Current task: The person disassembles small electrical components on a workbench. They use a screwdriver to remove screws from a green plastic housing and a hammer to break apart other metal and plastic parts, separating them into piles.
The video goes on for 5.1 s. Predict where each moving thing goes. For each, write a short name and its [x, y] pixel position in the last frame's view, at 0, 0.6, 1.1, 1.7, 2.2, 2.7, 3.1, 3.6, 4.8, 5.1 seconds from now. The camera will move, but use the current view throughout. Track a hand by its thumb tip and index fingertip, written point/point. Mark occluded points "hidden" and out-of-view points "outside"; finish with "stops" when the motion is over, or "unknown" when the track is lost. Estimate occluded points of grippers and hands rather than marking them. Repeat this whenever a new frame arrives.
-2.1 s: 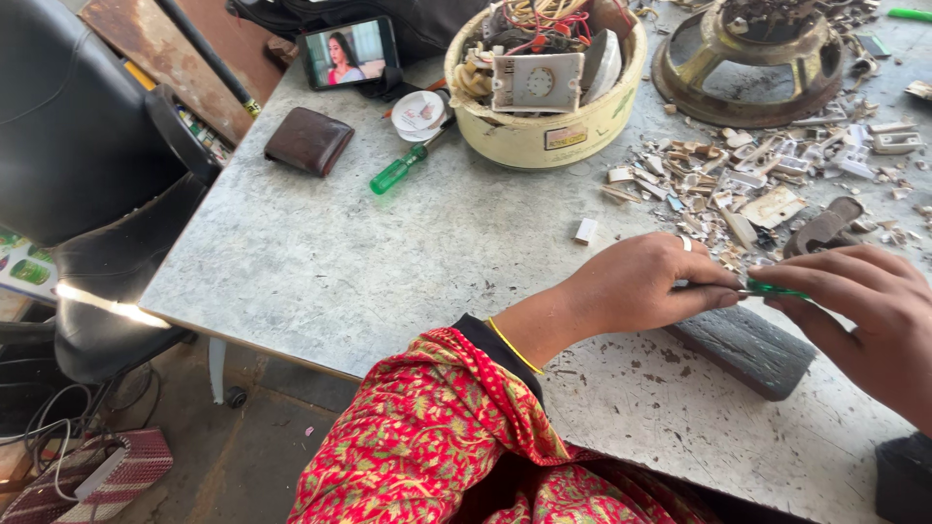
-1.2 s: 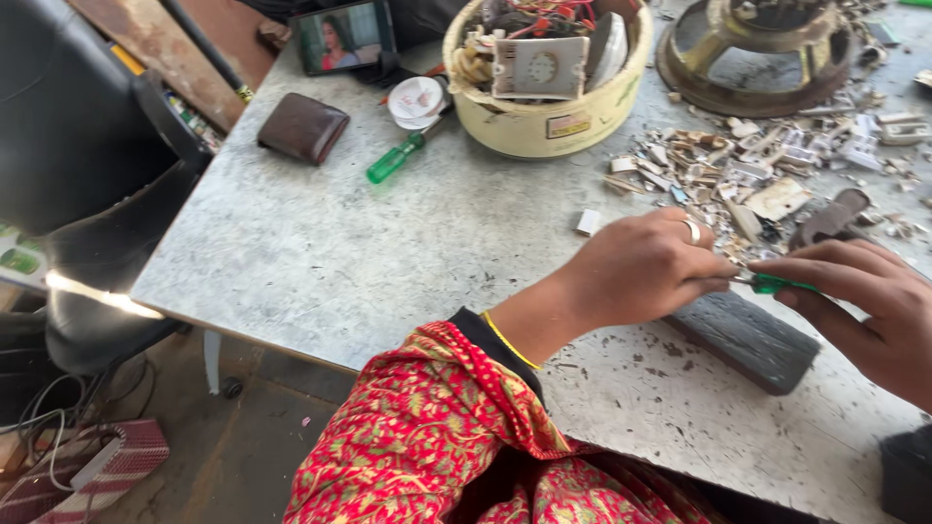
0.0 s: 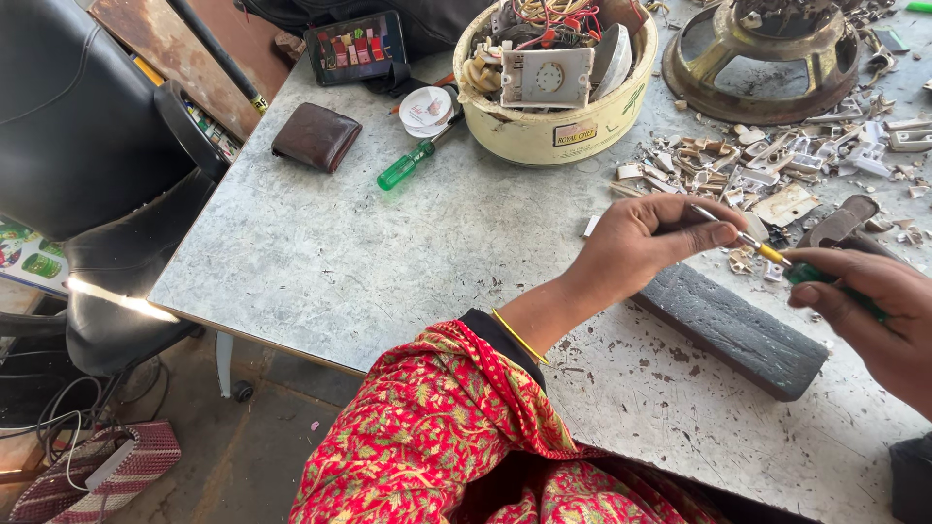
green screwdriver handle: [830, 287] [803, 281] [817, 298] [812, 301] [828, 300] [809, 301] [813, 289] outside [803, 281] [822, 287]
screwdriver shaft with yellow sleeve: [746, 239] [760, 245] [750, 250] [750, 255] [748, 243] [754, 281] [762, 267] hidden [746, 236] [744, 235]
left hand: [723, 237]/[738, 231] [717, 220]/[735, 203] [716, 220]/[709, 235] [719, 223]/[710, 234] [711, 203]/[713, 200] [716, 277]/[755, 267] [720, 263]/[751, 247] [668, 191]/[688, 191] [756, 260]/[764, 243] [752, 255]/[759, 235]
right hand: [799, 294]/[787, 262] [811, 298]/[785, 266] [795, 308]/[783, 267] [784, 313]/[768, 261] [793, 302]/[778, 260] [774, 312]/[774, 272] [785, 300]/[778, 254] [890, 230]/[878, 232] [798, 300]/[773, 260] [803, 300]/[786, 261]

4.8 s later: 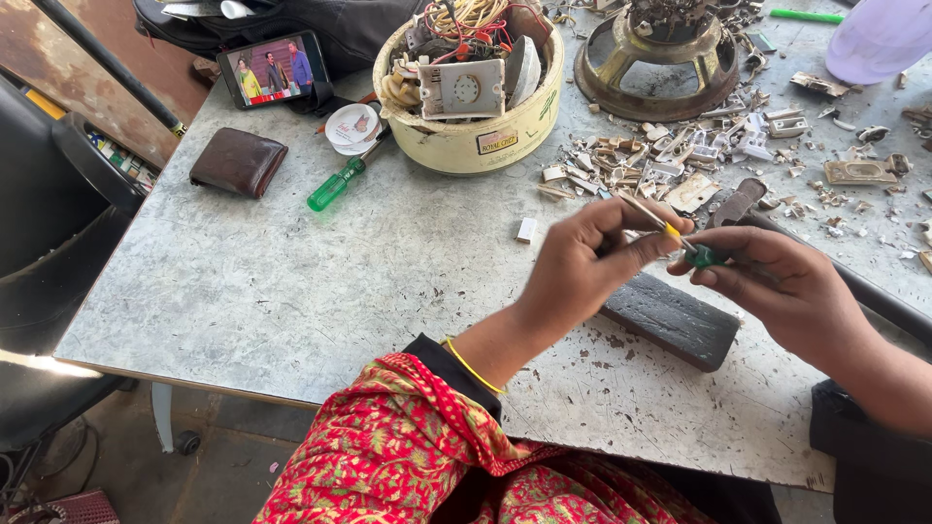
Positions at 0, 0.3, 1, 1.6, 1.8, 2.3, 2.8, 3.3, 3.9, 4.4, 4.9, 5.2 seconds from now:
green screwdriver handle: [714, 259] [730, 262] [739, 293] [717, 267] [734, 272] [735, 284] [742, 285] [730, 278] [755, 298] [755, 290] [752, 292] [725, 281]
screwdriver shaft with yellow sleeve: [660, 223] [657, 222] [673, 232] [675, 228] [674, 235] [667, 243] [668, 235] [669, 241] [671, 252] [678, 239] stops
small black electrical component: hidden hidden hidden hidden [603, 208] [623, 214] [626, 214] [630, 222] [629, 209] [628, 210] [633, 217] [640, 223]
left hand: [668, 244]/[674, 228] [663, 241]/[668, 221] [670, 253]/[685, 241] [644, 231]/[645, 199] [596, 217]/[614, 178] [610, 207]/[637, 187] [618, 220]/[642, 185] [632, 240]/[648, 200] [613, 219]/[630, 179] [609, 214]/[627, 189] [630, 239]/[644, 203] [638, 236]/[647, 206]
right hand: [711, 277]/[687, 242] [715, 276]/[698, 242] [734, 277]/[702, 270] [717, 274]/[688, 244] [706, 281]/[692, 240] [695, 297]/[680, 239] [708, 291]/[691, 241] [717, 297]/[696, 249] [717, 303]/[697, 257] [719, 296]/[702, 242] stops

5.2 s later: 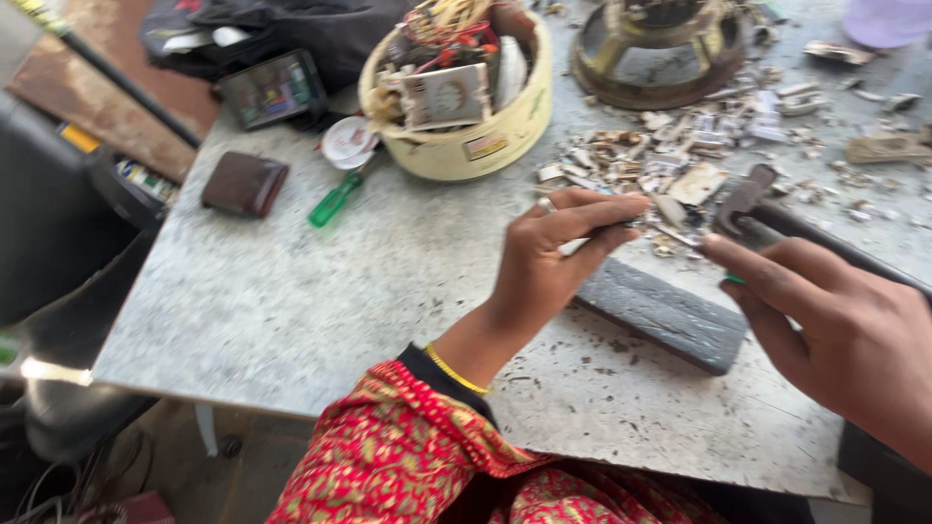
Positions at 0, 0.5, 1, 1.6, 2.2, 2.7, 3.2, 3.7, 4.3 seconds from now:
green screwdriver handle: [735, 278] [784, 259] [749, 249] [760, 275] [770, 298] [771, 285] [771, 269] [742, 257] [713, 299]
screwdriver shaft with yellow sleeve: [677, 237] [724, 214] [722, 234] [696, 253] [711, 263] [686, 257] [596, 208] [689, 261] hidden
small black electrical component: [635, 223] [626, 215] [607, 219] [628, 243] hidden hidden hidden hidden hidden
left hand: [634, 236]/[640, 205] [622, 222]/[637, 196] [613, 225]/[626, 200] [646, 258]/[659, 231] [688, 280]/[701, 271] [686, 279]/[704, 275] [579, 196]/[606, 181] [666, 291]/[683, 293] [668, 303]/[677, 313]
right hand: [732, 300]/[703, 243] [743, 260]/[753, 226] [739, 255]/[738, 231] [727, 280]/[726, 262] [728, 291]/[721, 299] [720, 286]/[723, 289] [743, 278]/[730, 222] [749, 281]/[722, 237] [724, 310]/[702, 277]

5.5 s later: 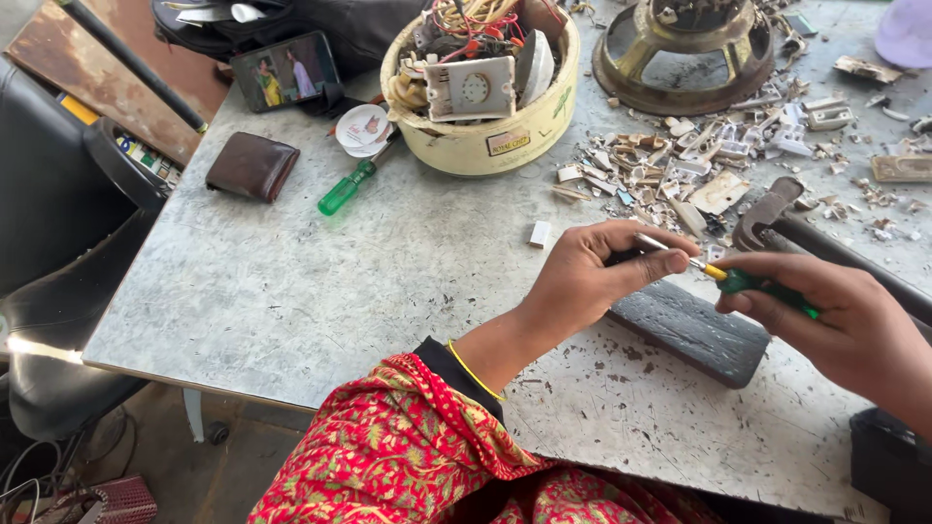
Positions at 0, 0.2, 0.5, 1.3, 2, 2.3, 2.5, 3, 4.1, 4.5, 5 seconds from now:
green screwdriver handle: [765, 293] [769, 295] [780, 288] [798, 274] [719, 301] [780, 269] [804, 262] [756, 290] [752, 316] [782, 290] [787, 303]
screwdriver shaft with yellow sleeve: [684, 258] [690, 251] [694, 236] hidden hidden [681, 257] [693, 230] [691, 254] [691, 266] [709, 240] [708, 254]
small black electrical component: hidden hidden [621, 222] hidden hidden hidden hidden hidden hidden [632, 229] [650, 217]
left hand: [679, 268]/[689, 257] [645, 236]/[677, 203] [603, 226]/[650, 187] [644, 245]/[663, 241] [692, 317]/[688, 300] [663, 255]/[667, 254] [655, 238]/[656, 223] [666, 259]/[670, 250] [689, 279]/[696, 274] [623, 238]/[666, 191] [640, 233]/[664, 189]
right hand: [737, 303]/[718, 259] [739, 306]/[722, 254] [734, 295]/[734, 249] [763, 285]/[769, 233] [728, 319]/[712, 284] [752, 285]/[741, 254] [772, 272]/[772, 235] [753, 289]/[730, 267] [749, 298]/[716, 290] [749, 298]/[736, 260] [747, 314]/[734, 251]

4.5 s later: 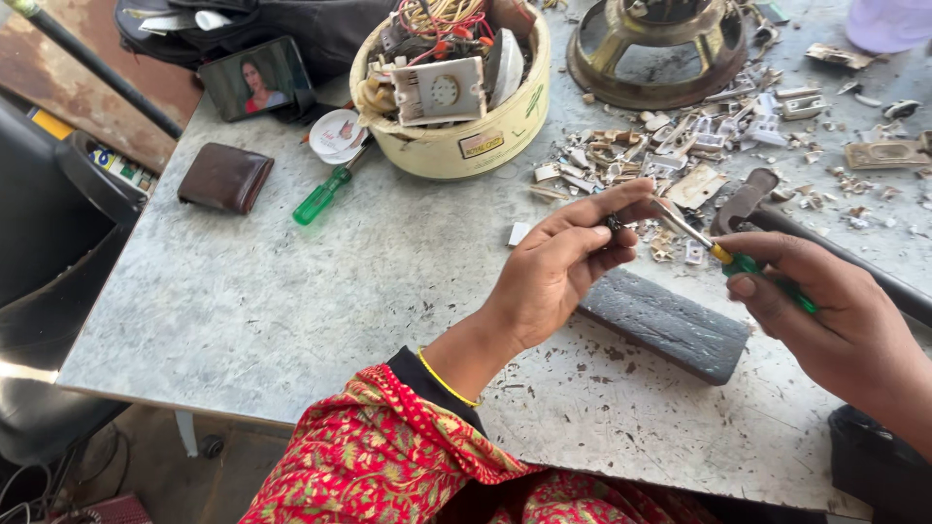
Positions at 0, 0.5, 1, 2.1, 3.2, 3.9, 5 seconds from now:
green screwdriver handle: [767, 281] [772, 295] [775, 300] [786, 310] [752, 302] [747, 294] [759, 332]
screwdriver shaft with yellow sleeve: [693, 233] [691, 248] [691, 250] [701, 291] [688, 265] [679, 252] [705, 269]
small black electrical component: [613, 226] [630, 213] [634, 225] [642, 275] [643, 233] [643, 230] [662, 236]
left hand: [605, 236]/[646, 185] [621, 230]/[644, 184] [630, 248]/[644, 211] [643, 284]/[653, 265] [635, 261]/[646, 214] [638, 257]/[639, 225] [661, 262]/[675, 234]
right hand: [735, 290]/[721, 252] [733, 307]/[717, 244] [739, 305]/[711, 243] [732, 312]/[707, 294] [737, 308]/[712, 284] [718, 305]/[716, 255] [745, 303]/[703, 285]

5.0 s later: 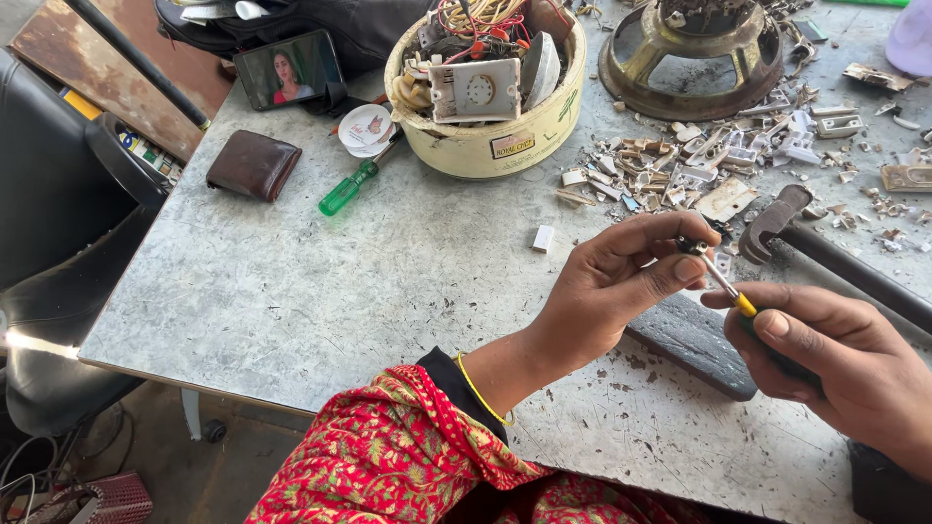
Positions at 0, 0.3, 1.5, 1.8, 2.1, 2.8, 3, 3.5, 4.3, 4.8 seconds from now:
green screwdriver handle: [778, 349] [789, 323] [814, 305] [804, 330] [797, 345] [800, 346] [783, 337] [806, 337] [830, 335] [812, 345]
screwdriver shaft with yellow sleeve: [725, 284] [728, 277] [788, 270] [751, 309] [742, 332] [751, 333] [734, 326] [753, 319] [789, 299] [755, 327]
small black electrical component: [690, 246] [694, 247] [724, 295] [722, 309] [719, 315] [724, 310] [715, 306] [727, 305] [721, 301] [728, 314]
left hand: [688, 272]/[702, 245] [692, 277]/[701, 246] [720, 318]/[735, 289] [712, 331]/[730, 298] [710, 332]/[718, 307] [704, 313]/[725, 292] [698, 308]/[719, 297] [704, 323]/[723, 298] [708, 318]/[728, 290] [711, 324]/[724, 310]
right hand: [765, 319]/[722, 300] [758, 330]/[744, 289] [764, 309]/[752, 296] [741, 332]/[730, 276] [748, 343]/[736, 309] [745, 345]/[737, 303] [743, 344]/[736, 311] [754, 335]/[754, 311] [751, 322]/[752, 308] [745, 342]/[745, 305]

